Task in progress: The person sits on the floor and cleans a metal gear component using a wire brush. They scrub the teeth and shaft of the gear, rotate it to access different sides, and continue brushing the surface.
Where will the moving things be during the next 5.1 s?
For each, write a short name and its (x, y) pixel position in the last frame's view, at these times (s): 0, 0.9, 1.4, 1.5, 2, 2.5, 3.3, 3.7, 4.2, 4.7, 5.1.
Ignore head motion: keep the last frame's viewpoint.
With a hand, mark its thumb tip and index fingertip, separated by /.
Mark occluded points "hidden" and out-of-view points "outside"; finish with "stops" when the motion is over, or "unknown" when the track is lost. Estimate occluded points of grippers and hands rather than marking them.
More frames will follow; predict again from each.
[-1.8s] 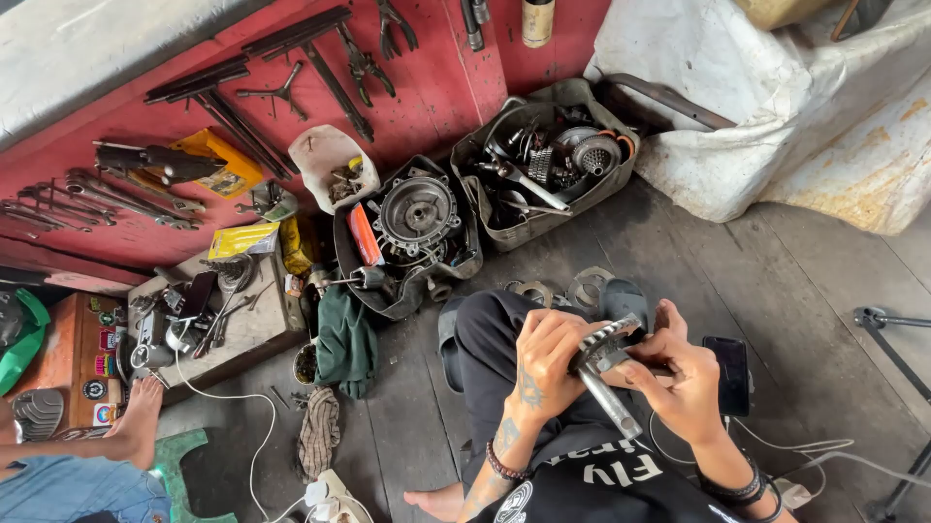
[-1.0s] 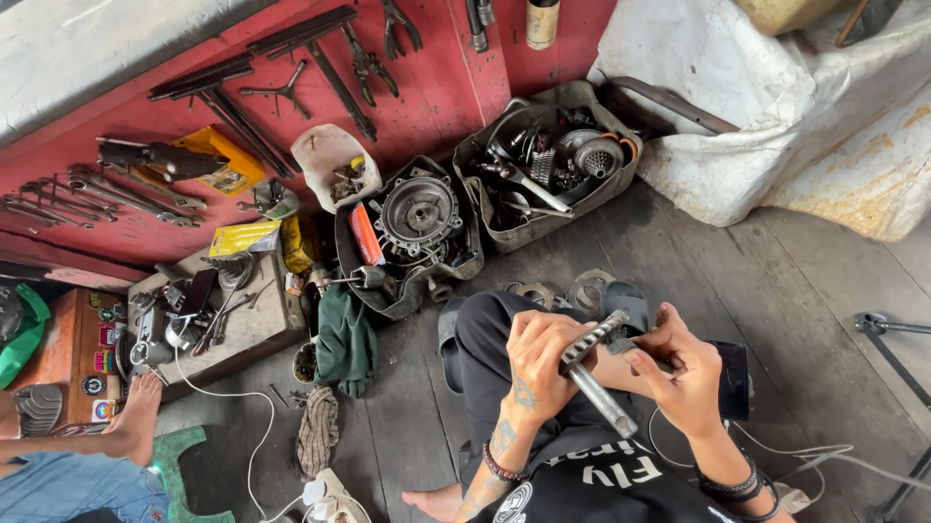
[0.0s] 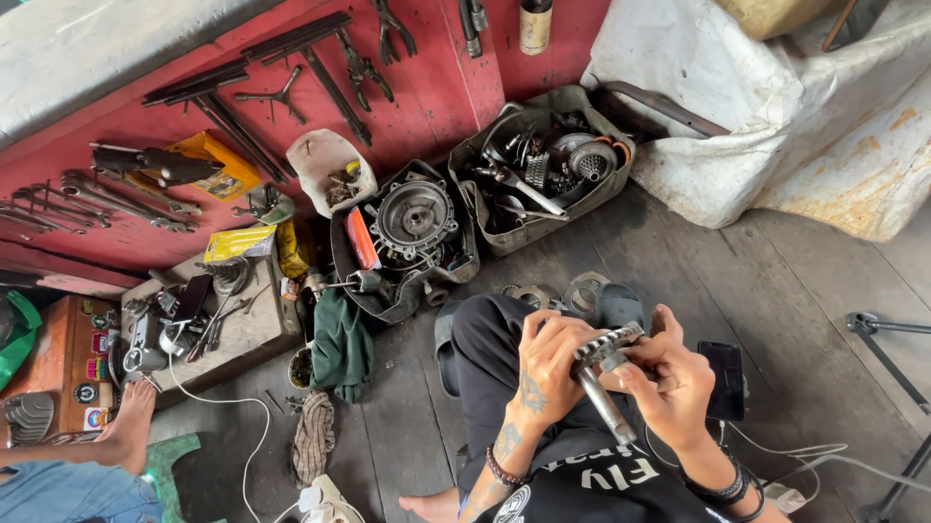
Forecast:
metal sector gear with shaft: (598, 360) (585, 355) (583, 353) (585, 352) (582, 354) (577, 361) (572, 376) (587, 382) (583, 419) (574, 464) (577, 474)
small black wire brush: (626, 363) (624, 367) (637, 345) (635, 348) (622, 365) (628, 348) (611, 365) (616, 385) (629, 397) (602, 471) (610, 478)
left hand: (601, 353)/(606, 334) (602, 347)/(586, 331) (598, 348)/(590, 328) (598, 352)/(592, 325) (595, 355)/(585, 329) (591, 357)/(577, 348) (586, 363)/(565, 356) (590, 384)/(575, 378) (592, 423)/(574, 423) (579, 455)/(561, 467) (588, 472)/(564, 472)
right hand: (621, 363)/(634, 366) (599, 377)/(615, 378) (633, 350)/(640, 348) (628, 346)/(635, 352) (610, 370)/(622, 372) (618, 355)/(632, 353) (596, 369)/(612, 368) (606, 392)/(616, 388) (618, 399)/(627, 397) (581, 475)/(592, 462) (593, 479)/(605, 467)

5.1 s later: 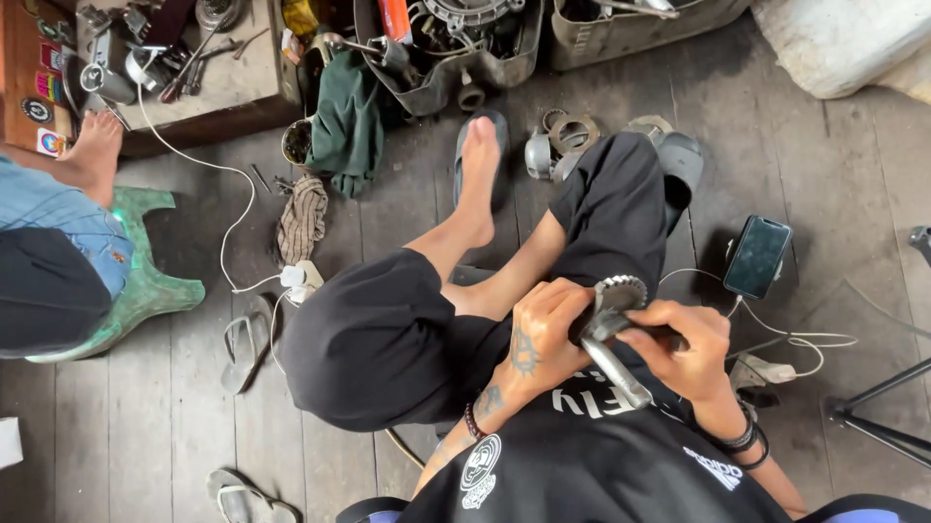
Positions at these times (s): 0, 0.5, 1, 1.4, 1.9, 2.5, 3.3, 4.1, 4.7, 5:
metal sector gear with shaft: (604, 314) (598, 303) (603, 245) (602, 194) (577, 121) (564, 121) (562, 118) stops
small black wire brush: (637, 328) (661, 305) (639, 271) (640, 234) (628, 149) (604, 154) (612, 143) (607, 153) (602, 152) (593, 156)
left hand: (617, 314)/(589, 309) (614, 311)/(584, 302) (608, 253)/(610, 219) (605, 214)/(623, 158) (605, 141)/(563, 115) (564, 142)/(565, 89) (564, 137)/(553, 94) (568, 140)/(551, 93) stops
right hand: (619, 325)/(634, 318) (646, 298)/(658, 302) (622, 273)/(642, 268) (621, 237)/(642, 233) (615, 138)/(625, 155) (593, 155)/(604, 162) (593, 145)/(609, 148) (587, 157)/(601, 159) (586, 157)/(600, 160) (579, 163)/(594, 162)

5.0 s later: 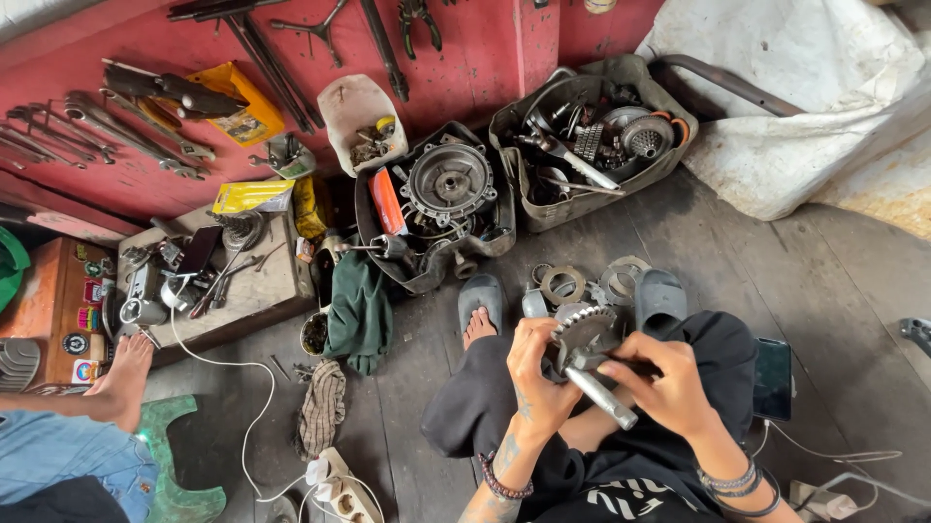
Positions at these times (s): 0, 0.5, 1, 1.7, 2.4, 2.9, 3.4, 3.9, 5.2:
small black wire brush: (614, 362) (632, 347) (621, 355) (626, 348) (638, 320) (629, 341) (629, 339) (619, 356) (650, 284)
left hand: (588, 357)/(566, 332) (589, 345)/(584, 336) (593, 350)/(583, 345) (587, 344)/(582, 348) (578, 329)/(557, 331) (594, 345)/(583, 350) (581, 337)/(577, 343) (579, 342)/(572, 345) (576, 342)/(561, 337)
right hand: (603, 369)/(615, 366) (610, 344)/(621, 348) (604, 351)/(609, 356) (612, 343)/(619, 351) (630, 319)/(641, 330) (614, 339)/(624, 346) (611, 334)/(623, 348) (605, 355)/(620, 360) (631, 289)/(657, 295)

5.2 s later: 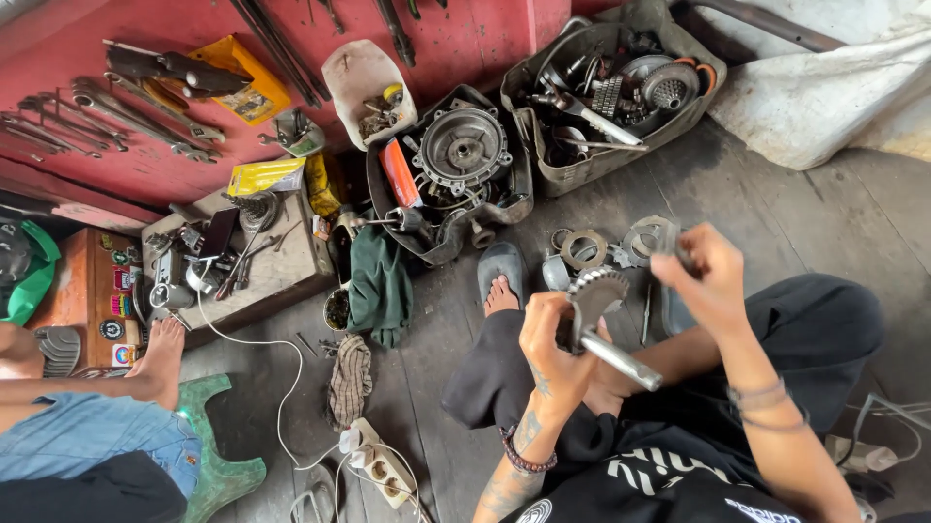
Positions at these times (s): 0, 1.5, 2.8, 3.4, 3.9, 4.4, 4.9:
metal sector gear with shaft: (592, 308) (564, 323) (556, 335) (558, 335) (558, 323) (578, 295) (585, 299)
dark grey slide sandal: (675, 302) (618, 294) (599, 350) (599, 352) hidden hidden hidden
left hand: (595, 316)/(579, 312) (577, 335)/(546, 326) (569, 329)/(545, 332) (574, 329)/(546, 336) (571, 318)/(546, 319) (592, 317)/(561, 305) (601, 319)/(572, 304)
right hand: (655, 257)/(683, 262) (623, 283)/(634, 247) (592, 342)/(587, 307) (587, 327)/(592, 315) (575, 348)/(586, 321) (593, 335)/(598, 334) (582, 323)/(584, 311)

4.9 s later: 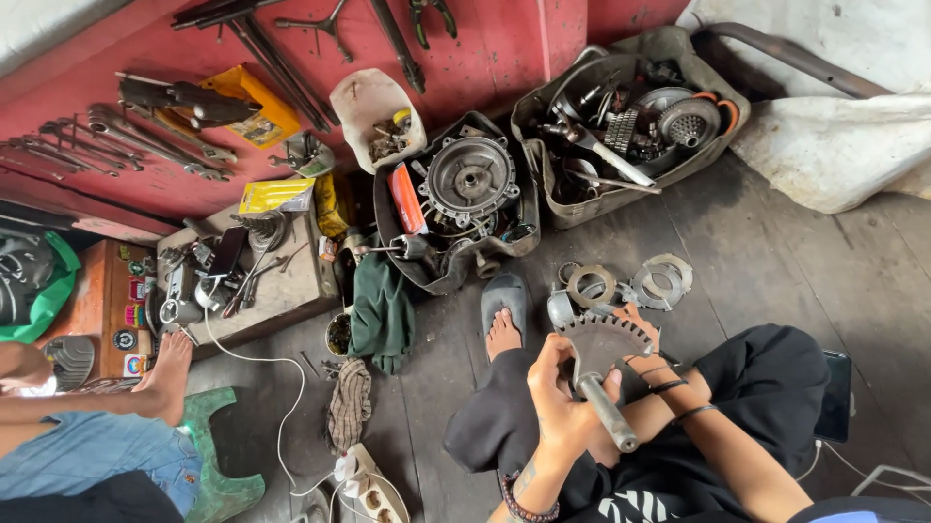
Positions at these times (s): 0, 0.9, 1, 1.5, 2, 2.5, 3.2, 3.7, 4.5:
metal sector gear with shaft: (598, 356) (598, 349) (599, 349) (580, 295) (610, 344) (650, 344) (634, 345) (610, 361) (618, 368)
small black wire brush: hidden hidden hidden (676, 282) (746, 343) (713, 326) (728, 327) (767, 360) (735, 388)
left hand: (614, 378)/(584, 361) (614, 371)/(581, 351) (614, 372)/(582, 354) (597, 316)/(597, 255) (648, 337)/(578, 312) (714, 391)/(656, 304) (649, 338)/(627, 312) (597, 391)/(621, 293) (607, 378)/(620, 368)
right hand: (594, 358)/(596, 346) (602, 332)/(607, 296) (608, 332)/(613, 293) (679, 297)/(689, 273) (734, 348)/(755, 335) (714, 335)/(726, 323) (717, 336)/(733, 335) (775, 347)/(742, 341) (743, 363)/(730, 360)

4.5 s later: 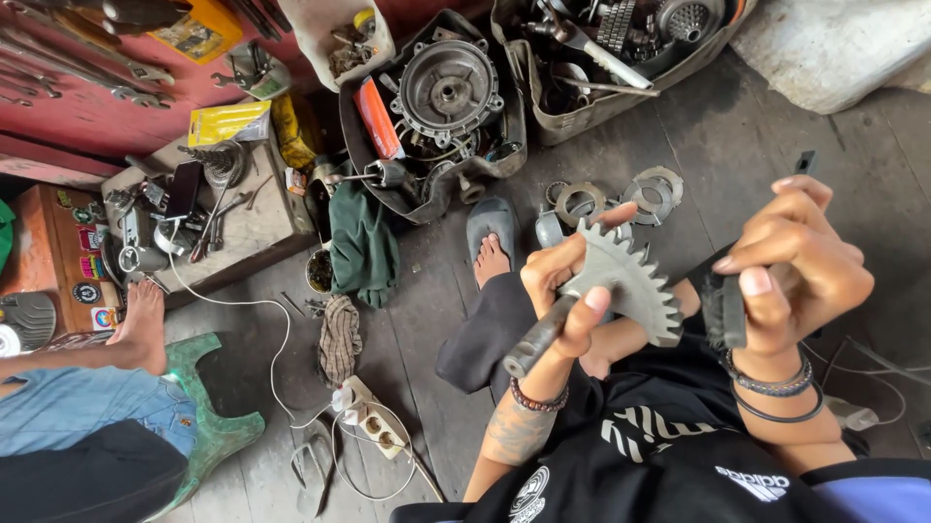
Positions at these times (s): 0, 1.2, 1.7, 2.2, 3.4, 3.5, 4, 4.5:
metal sector gear with shaft: (611, 283) (642, 298) (634, 322) (638, 321) (640, 307) (645, 298) (635, 305) (633, 298)
small black wire brush: (732, 298) (726, 277) (733, 284) (700, 283) (723, 253) (698, 241) (728, 269) (742, 266)
left hand: (601, 294)/(613, 284) (647, 307)/(664, 241) (622, 328)/(645, 285) (629, 320)/(640, 296) (628, 296)/(627, 286) (636, 291)/(629, 276) (615, 279)/(619, 285) (614, 253)/(613, 277)
right hand: (744, 271)/(728, 271) (740, 232)/(709, 250) (742, 240)/(716, 263) (716, 230)/(688, 256) (751, 209)/(722, 227) (700, 212)/(703, 231) (724, 230)/(739, 279) (674, 294)/(701, 333)

